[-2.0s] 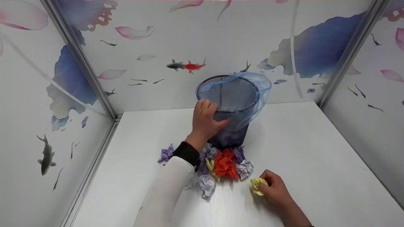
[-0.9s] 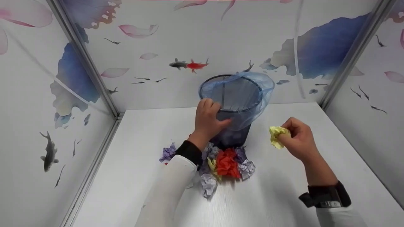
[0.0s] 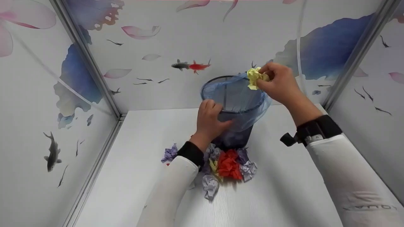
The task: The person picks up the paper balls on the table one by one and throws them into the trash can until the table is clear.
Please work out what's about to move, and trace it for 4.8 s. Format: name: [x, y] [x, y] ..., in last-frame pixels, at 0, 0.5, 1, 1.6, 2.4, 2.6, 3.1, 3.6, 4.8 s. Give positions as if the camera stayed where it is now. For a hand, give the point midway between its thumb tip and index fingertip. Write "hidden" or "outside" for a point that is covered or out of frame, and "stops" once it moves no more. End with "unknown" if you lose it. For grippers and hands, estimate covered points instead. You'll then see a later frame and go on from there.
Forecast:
right hand: [261, 79] [257, 83] [254, 89] [261, 119] [248, 174] [247, 176] [248, 175] [249, 176] [257, 179]

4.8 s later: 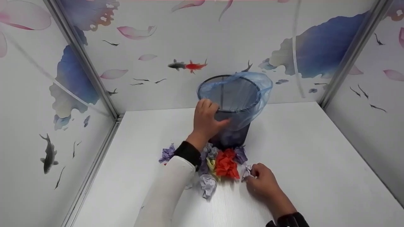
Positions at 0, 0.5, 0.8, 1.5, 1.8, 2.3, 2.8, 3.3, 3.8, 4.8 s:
white crumpled paper ball: [247, 172] [247, 171] [248, 171] [250, 167] [258, 155] [276, 123] [269, 84] [251, 76] [244, 87] hidden
right hand: [254, 178] [255, 177] [256, 177] [259, 172] [264, 161] [282, 129] [276, 92] [257, 83] [250, 91] [248, 98]

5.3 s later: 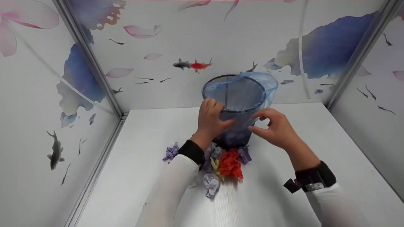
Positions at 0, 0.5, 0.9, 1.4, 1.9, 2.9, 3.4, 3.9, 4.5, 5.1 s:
purple crumpled paper ball: [244, 155] [244, 155] [245, 154] [245, 157] [247, 160] [256, 149] [264, 116] [257, 87] [251, 84] hidden
right hand: [253, 124] [247, 149] [245, 155] [247, 159] [248, 161] [257, 149] [265, 118] [258, 89] [253, 86] [252, 89]

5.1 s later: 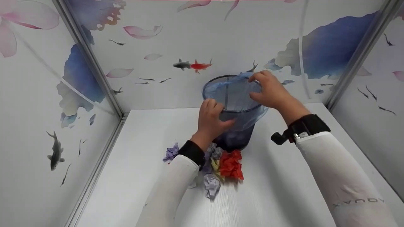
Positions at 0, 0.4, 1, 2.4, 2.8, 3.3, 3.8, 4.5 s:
right hand: [253, 89] [254, 90] [246, 111] [229, 170] [232, 172] [233, 172] [235, 172] [236, 169]

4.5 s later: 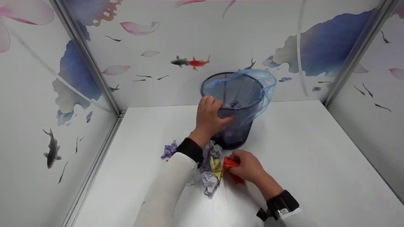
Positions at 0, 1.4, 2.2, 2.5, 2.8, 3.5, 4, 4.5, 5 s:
red crumpled paper ball: [230, 163] [242, 141] [246, 94] [245, 84] [245, 83] hidden hidden hidden hidden
right hand: [234, 166] [245, 144] [250, 97] [249, 87] [249, 85] [246, 81] [246, 94] [246, 123] [238, 151]

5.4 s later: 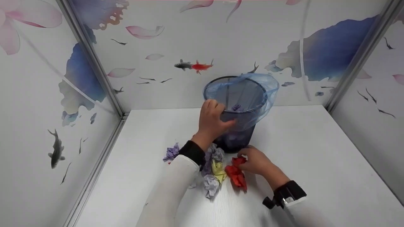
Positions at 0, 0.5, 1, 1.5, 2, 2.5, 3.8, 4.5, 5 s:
small red crumpled paper ball: [239, 161] [241, 161] [244, 160] [246, 160] [247, 160] [250, 159] [258, 147] [268, 113] [260, 90]
right hand: [241, 162] [241, 163] [243, 163] [246, 162] [247, 162] [250, 160] [258, 147] [269, 113] [263, 92]

